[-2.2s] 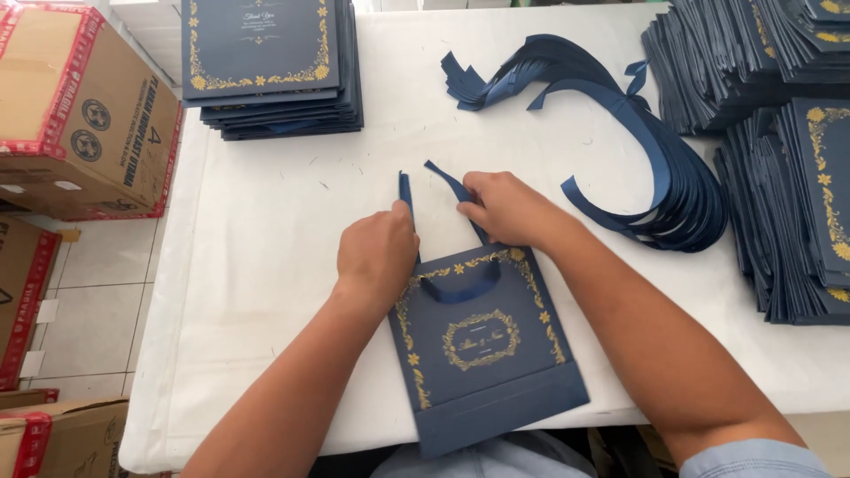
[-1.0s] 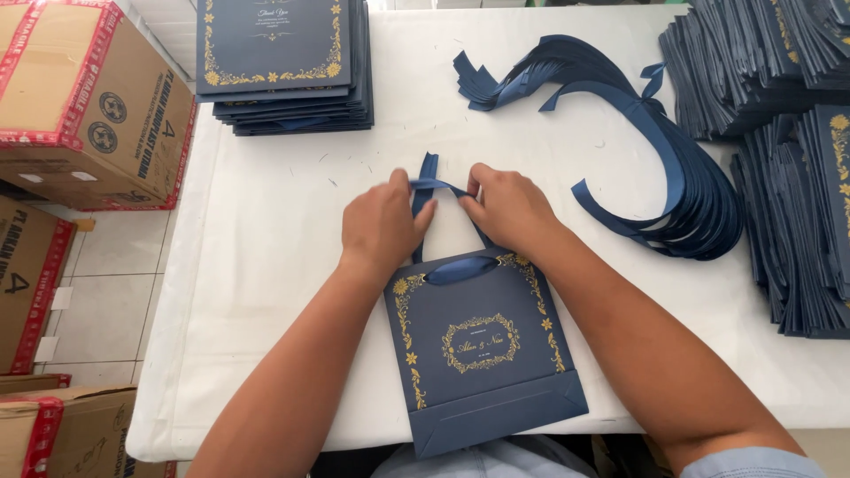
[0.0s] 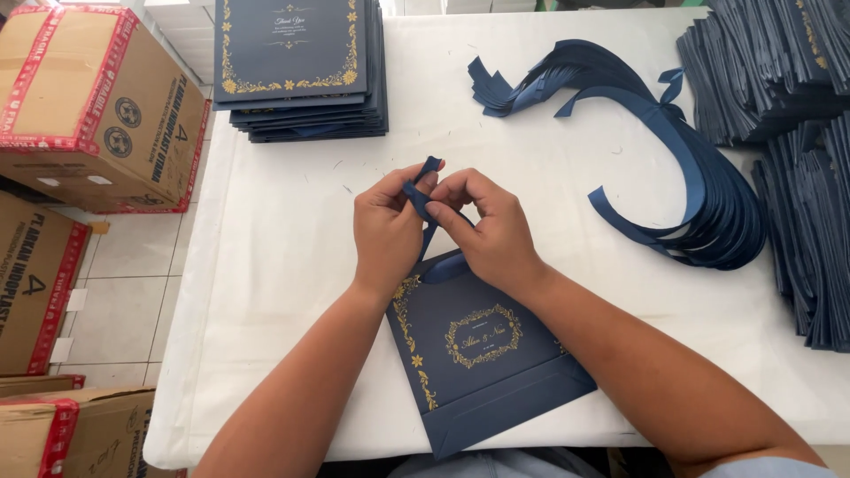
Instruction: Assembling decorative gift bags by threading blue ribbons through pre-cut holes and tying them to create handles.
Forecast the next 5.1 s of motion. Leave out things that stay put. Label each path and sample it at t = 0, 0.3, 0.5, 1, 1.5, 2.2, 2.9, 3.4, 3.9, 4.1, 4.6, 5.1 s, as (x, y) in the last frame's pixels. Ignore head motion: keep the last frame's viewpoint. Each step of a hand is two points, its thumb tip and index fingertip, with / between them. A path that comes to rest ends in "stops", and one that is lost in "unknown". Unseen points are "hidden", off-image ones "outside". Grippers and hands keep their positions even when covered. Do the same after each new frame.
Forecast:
navy gift bag with gold floral print: (486, 340) (491, 338) (492, 339) (490, 339) (490, 338) (490, 338) (490, 339) (489, 338) (489, 337) (490, 339) (488, 300) (497, 283)
blue satin ribbon handle: (421, 199) (446, 178) (450, 177) (435, 181) (448, 188) (445, 193) (449, 194) (450, 199) (452, 199) (444, 189) (423, 184) (456, 177)
left hand: (437, 171)/(442, 164) (433, 175)/(446, 166) (452, 183)/(450, 169) (447, 184)/(446, 185) (438, 178)/(440, 171) (445, 184)/(444, 171) (437, 179)/(449, 171) (447, 207)/(452, 187) (442, 186)/(444, 185) (433, 174)/(440, 180) (386, 157)/(399, 166) (415, 165)/(426, 173)
right hand: (427, 201)/(432, 202) (461, 180)/(466, 192) (451, 185)/(461, 196) (449, 188)/(440, 191) (449, 196)/(461, 194) (455, 191)/(442, 190) (451, 192)/(445, 199) (455, 207)/(454, 212) (441, 214)/(447, 197) (455, 198)/(458, 182) (468, 197)/(450, 215) (459, 186)/(461, 187)

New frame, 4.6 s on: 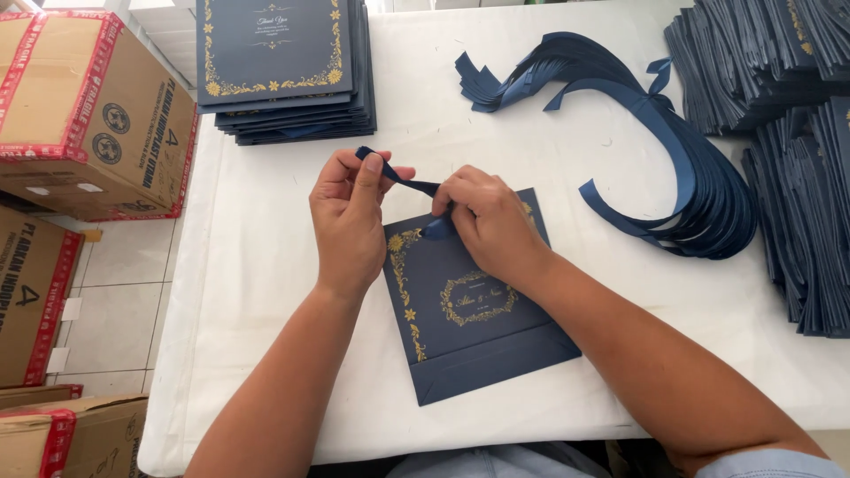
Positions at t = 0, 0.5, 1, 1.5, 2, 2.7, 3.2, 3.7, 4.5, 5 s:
navy gift bag with gold floral print: (478, 297) (486, 280) (478, 269) (479, 271) (488, 276) (479, 291) (478, 292) (481, 292) stops
blue satin ribbon handle: (409, 182) (443, 174) (437, 175) (438, 202) (448, 207) (431, 196) (435, 199) (438, 198) (423, 204) (435, 196)
left hand: (371, 156)/(384, 165) (401, 163)/(412, 172) (377, 164)/(388, 171) (416, 178)/(377, 130) (423, 199)/(402, 134) (412, 197)/(417, 132) (419, 194)/(417, 132) (426, 195)/(412, 132) (397, 191)/(369, 135) (413, 176)/(419, 169)
right hand: (456, 194)/(438, 212) (446, 184)/(448, 185) (444, 184)/(438, 185) (435, 196)/(418, 163) (424, 198)/(421, 188) (439, 201)/(445, 213) (437, 211)/(436, 218) (434, 200)/(453, 214) (423, 203)/(435, 209) (444, 196)/(449, 200)

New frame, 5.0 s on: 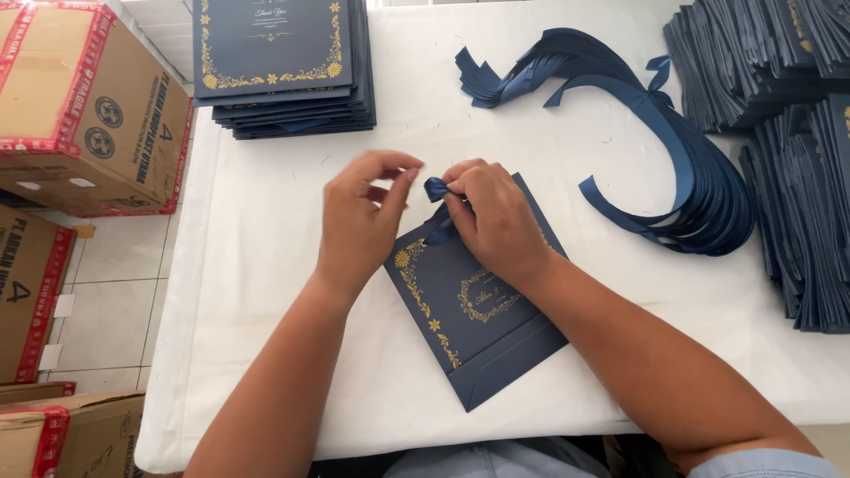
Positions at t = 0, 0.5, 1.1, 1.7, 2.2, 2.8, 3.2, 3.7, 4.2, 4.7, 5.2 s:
navy gift bag with gold floral print: (486, 292) (494, 294) (495, 297) (497, 304) (503, 305) (503, 303) (505, 304) (490, 304) stops
blue satin ribbon handle: (436, 190) (453, 196) (447, 198) (434, 180) (434, 182) (450, 176) (442, 179) (442, 184) (454, 190) (456, 188) (463, 184)
left hand: (415, 169)/(420, 162) (446, 198)/(446, 185) (438, 191)/(448, 186) (416, 173)/(425, 173) (409, 169)/(415, 173) (457, 192)/(450, 175) (434, 177)/(441, 179) (432, 178)/(449, 184) (454, 203)/(452, 195) (449, 190)/(454, 196) (453, 194)/(462, 204)
right hand: (445, 191)/(450, 194) (455, 192)/(463, 192) (456, 193)/(456, 190) (450, 188)/(448, 189) (448, 187)/(446, 208) (450, 180)/(449, 195) (436, 196)/(440, 208) (463, 173)/(461, 159) (468, 175)/(471, 183) (470, 175)/(469, 185) (481, 168)/(479, 175)

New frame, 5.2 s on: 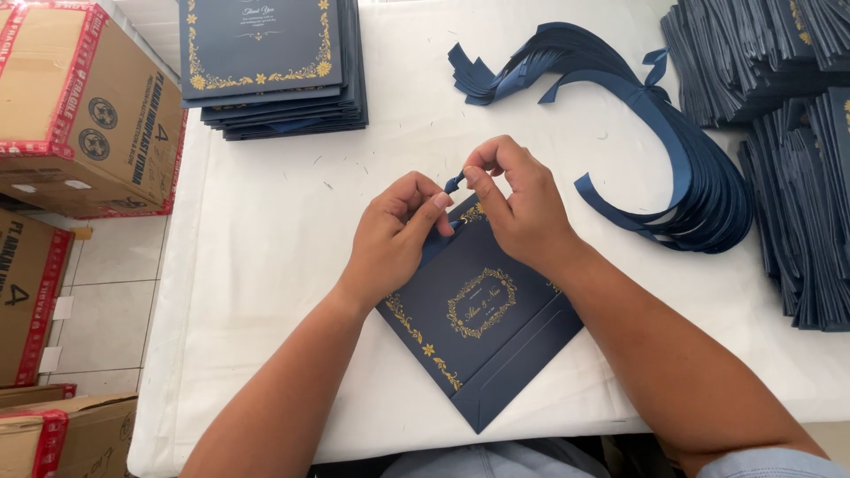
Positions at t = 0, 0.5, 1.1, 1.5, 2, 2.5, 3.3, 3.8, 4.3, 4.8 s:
navy gift bag with gold floral print: (482, 304) (484, 303) (485, 304) (482, 308) (481, 309) (484, 309) (484, 307) (484, 306) (487, 306) (504, 294)
left hand: (443, 195)/(452, 205) (451, 204)/(458, 210) (448, 203)/(459, 211) (442, 196)/(450, 202) (442, 196)/(450, 210) (453, 199)/(450, 216) (444, 193)/(450, 207) (440, 199)/(450, 213) (447, 200)/(456, 218) (443, 262)/(419, 210)
right hand: (471, 168)/(469, 175) (451, 189)/(450, 183) (455, 197)/(461, 189) (456, 185)/(455, 168) (463, 172)/(460, 177) (456, 192)/(462, 193) (464, 177)/(463, 183) (455, 195)/(455, 168) (464, 191)/(458, 193) (487, 162)/(485, 149)

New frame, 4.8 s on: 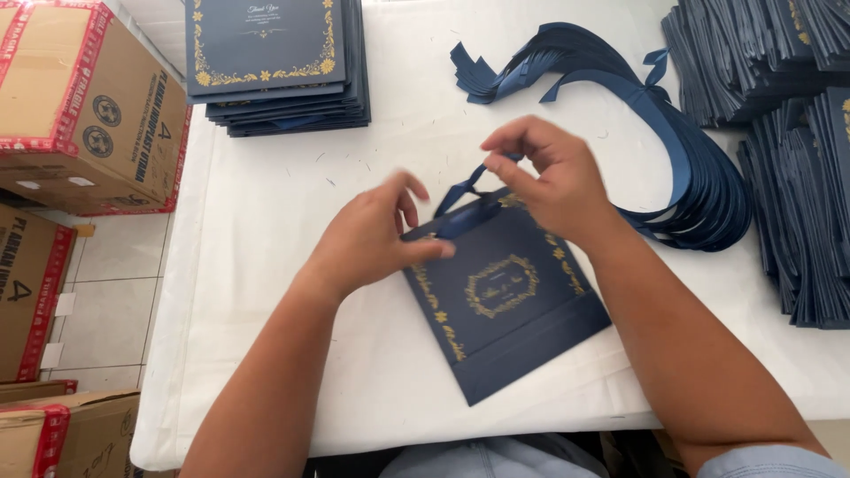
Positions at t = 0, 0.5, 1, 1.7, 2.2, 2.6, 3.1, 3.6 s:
navy gift bag with gold floral print: (505, 289) (586, 229) (567, 272) (603, 278) (591, 257) (593, 268) (538, 244) (467, 203)
blue satin ribbon handle: (464, 190) (639, 193) (584, 340) (705, 245) (549, 324) (522, 297) (482, 256) (462, 123)
left hand: (445, 257)/(422, 206) (431, 279)/(486, 296) (462, 328)/(524, 334) (470, 332)/(518, 342) (485, 358)/(526, 364) (507, 373)/(566, 383) (477, 278)/(458, 264) (390, 152)/(348, 119)
right hand: (489, 158)/(487, 145) (744, 113)/(799, 58) (591, 318)/(610, 274) (756, 174)/(764, 174) (573, 324)/(559, 341) (562, 319)/(552, 325) (622, 278)/(613, 189) (522, 234)/(516, 217)

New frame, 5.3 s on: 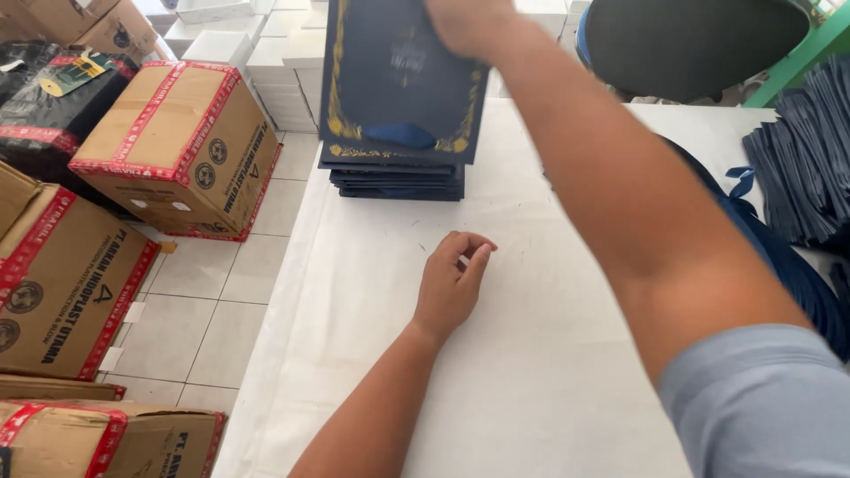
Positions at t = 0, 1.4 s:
navy gift bag with gold floral print: (404, 69) (397, 107)
blue satin ribbon handle: (398, 134) (381, 142)
left hand: (482, 247)/(493, 252) (489, 258)/(490, 270)
right hand: (422, 7)/(432, 27) (390, 140)/(395, 100)

